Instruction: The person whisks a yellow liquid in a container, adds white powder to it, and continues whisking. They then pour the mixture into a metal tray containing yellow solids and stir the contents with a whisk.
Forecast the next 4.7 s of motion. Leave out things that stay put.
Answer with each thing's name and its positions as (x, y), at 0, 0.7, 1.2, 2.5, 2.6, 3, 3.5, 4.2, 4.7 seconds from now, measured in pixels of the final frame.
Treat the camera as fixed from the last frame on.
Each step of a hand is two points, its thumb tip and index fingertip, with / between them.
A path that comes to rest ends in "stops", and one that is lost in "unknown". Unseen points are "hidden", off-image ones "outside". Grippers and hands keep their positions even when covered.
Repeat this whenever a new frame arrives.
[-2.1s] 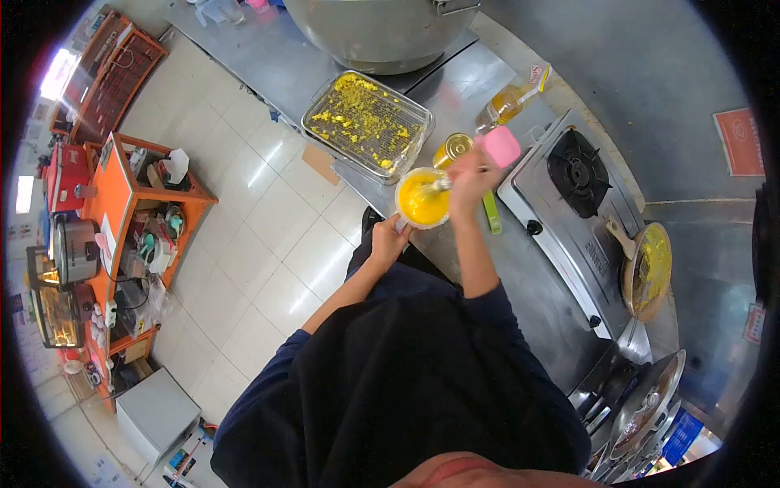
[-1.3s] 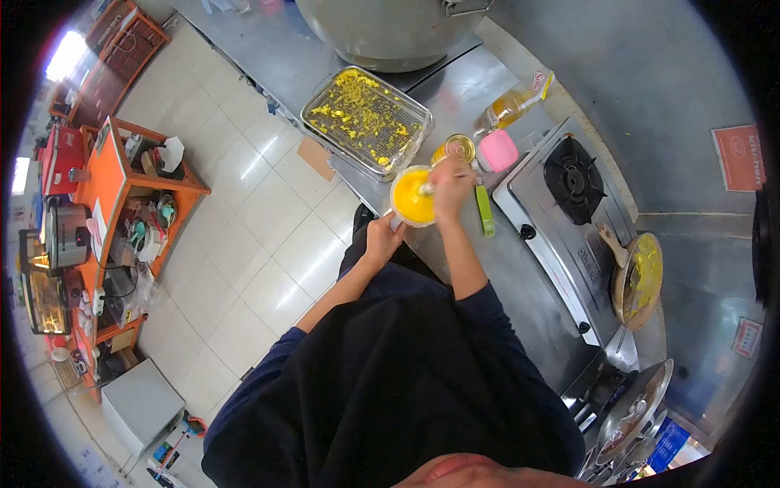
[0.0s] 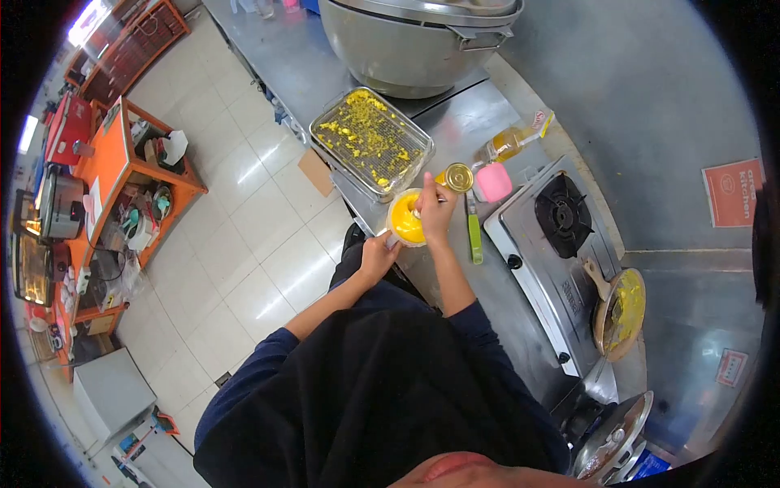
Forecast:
metal whisk: (416, 211) (425, 210) (428, 213) (422, 214) (430, 215) (416, 214) (413, 213) (436, 211) (435, 217)
right hand: (444, 169)/(434, 197) (474, 170)/(457, 199) (457, 174)/(443, 203) (458, 171)/(452, 202) (447, 172)/(443, 201) (453, 170)/(441, 197) (455, 170)/(442, 194) (465, 175)/(459, 196) (467, 179)/(454, 208)

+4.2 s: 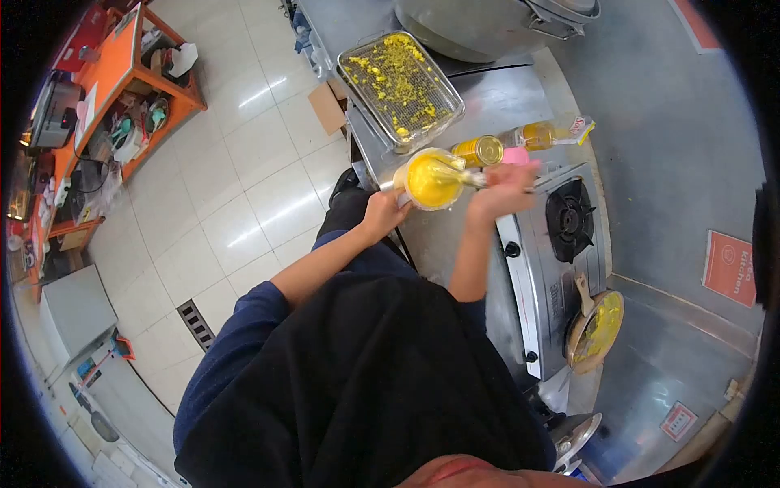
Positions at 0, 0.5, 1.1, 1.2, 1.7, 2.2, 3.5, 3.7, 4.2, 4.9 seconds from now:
metal whisk: (468, 178) (466, 183) (434, 181) (448, 185) (450, 187) (453, 189) (466, 185) (462, 197) (477, 158) (465, 168)
right hand: (509, 150)/(497, 170) (511, 156)/(488, 180) (494, 163)/(477, 183) (490, 155)/(481, 179) (485, 157)/(471, 176) (504, 162)/(482, 180) (534, 158)/(515, 184) (534, 176)/(510, 200) (544, 106)/(529, 132) (531, 139)/(508, 160)

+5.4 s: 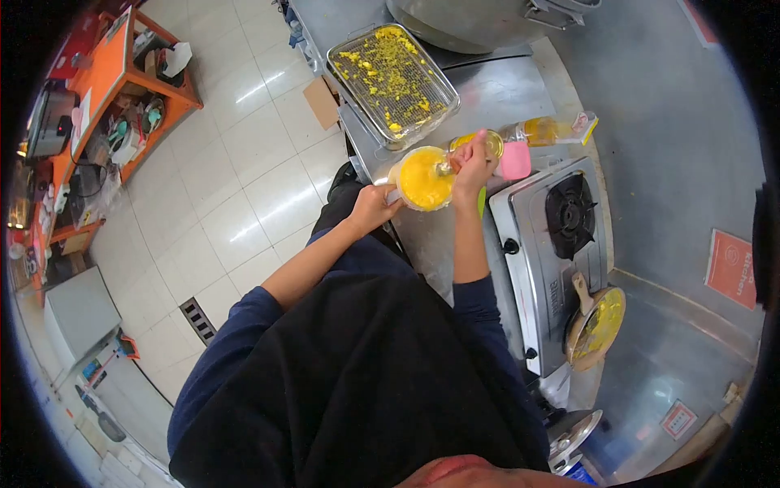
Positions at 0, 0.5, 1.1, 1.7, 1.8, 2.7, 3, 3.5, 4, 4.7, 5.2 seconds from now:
clear measuring jug of yellow egg mixture: (424, 178) (428, 179) (428, 179) (428, 179) (428, 179) (418, 178) (411, 170) (419, 175) (415, 175) (336, 89) outside
metal whisk: (445, 168) (460, 174) (463, 182) (465, 186) (463, 184) (459, 180) (446, 188) (430, 204) (432, 196) (342, 68) outside
left hand: (406, 197)/(405, 187) (424, 209)/(420, 188) (441, 191)/(424, 149) (424, 178)/(421, 120) (416, 181)/(413, 135) (389, 184)/(395, 178) (384, 158)/(381, 155) (406, 133)/(418, 136) (417, 133)/(391, 139) (325, 43)/(323, 59) outside
right hand: (488, 125)/(474, 153) (506, 142)/(489, 167) (505, 151)/(481, 170) (505, 149)/(486, 173) (501, 149)/(484, 173) (487, 151)/(469, 166) (481, 170)/(456, 180) (469, 210)/(443, 204) (466, 209)/(449, 205) (372, 56)/(361, 69) outside

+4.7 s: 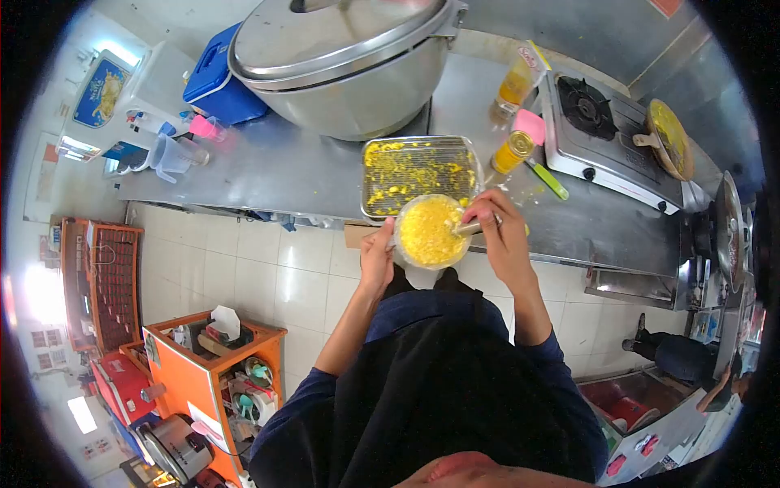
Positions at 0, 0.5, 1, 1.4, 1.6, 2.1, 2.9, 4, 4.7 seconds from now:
clear measuring jug of yellow egg mixture: (431, 233) (297, 199) (295, 186) (296, 184) (302, 190) (300, 197) (307, 188) stops
metal whisk: (467, 228) (296, 189) (302, 155) (302, 166) (302, 168) (303, 173) (303, 172) (279, 173) (287, 176)
left hand: (386, 217)/(400, 227) (268, 194)/(279, 196) (279, 177)/(294, 178) (283, 172)/(297, 173) (284, 173)/(294, 177) (283, 177)/(278, 191) (284, 185)/(286, 192) (278, 182)/(282, 190) (284, 183)/(296, 194)
right hand: (479, 205)/(472, 215) (300, 174)/(304, 176) (301, 161)/(307, 166) (305, 165)/(312, 170) (306, 172)/(313, 175) (304, 176)/(311, 179) (327, 137)/(315, 156) (307, 137)/(298, 164) (315, 140)/(305, 167)

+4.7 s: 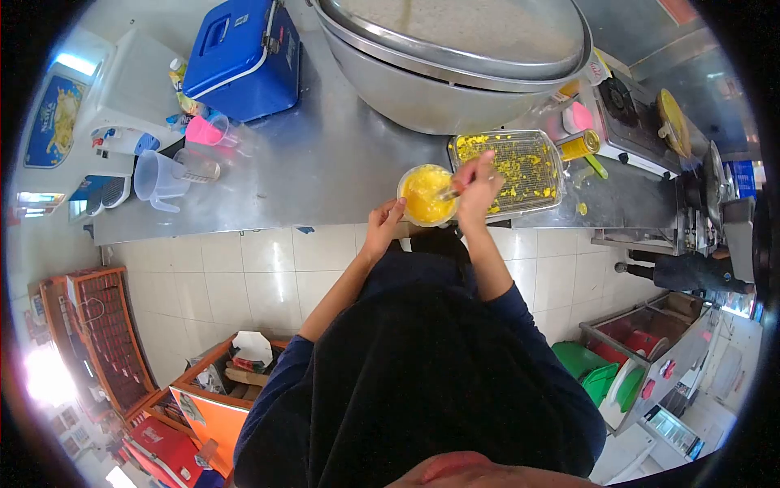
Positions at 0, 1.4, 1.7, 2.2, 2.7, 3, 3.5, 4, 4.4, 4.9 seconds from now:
left hand: (402, 196)/(410, 206) (402, 202)/(402, 219) (402, 201)/(401, 220) (401, 199)/(399, 219) stops
right hand: (493, 153)/(468, 183) (492, 152)/(467, 178) (476, 152)/(455, 180) (489, 153)/(461, 181) (490, 156)/(463, 182) (489, 151)/(465, 180) (488, 156)/(463, 182) (477, 151)/(453, 179) (486, 149)/(461, 176) (495, 148)/(467, 175)

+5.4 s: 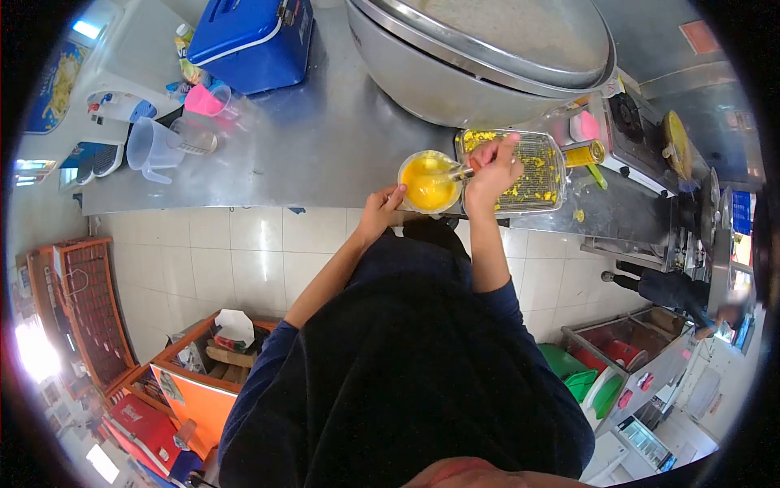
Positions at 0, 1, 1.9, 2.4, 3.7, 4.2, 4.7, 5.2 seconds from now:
metal whisk: (458, 172) (451, 181) (435, 178) stops
left hand: (402, 183)/(403, 201) (402, 182)/(407, 190) (402, 183)/(406, 188) (401, 185)/(403, 190) (398, 180)/(401, 186) stops
right hand: (508, 133)/(478, 160) (506, 144)/(480, 169) (493, 141)/(468, 165) (493, 141)/(471, 167) (503, 140)/(476, 160) (485, 136)/(465, 162) (485, 133)/(463, 159) (497, 142)/(475, 164)

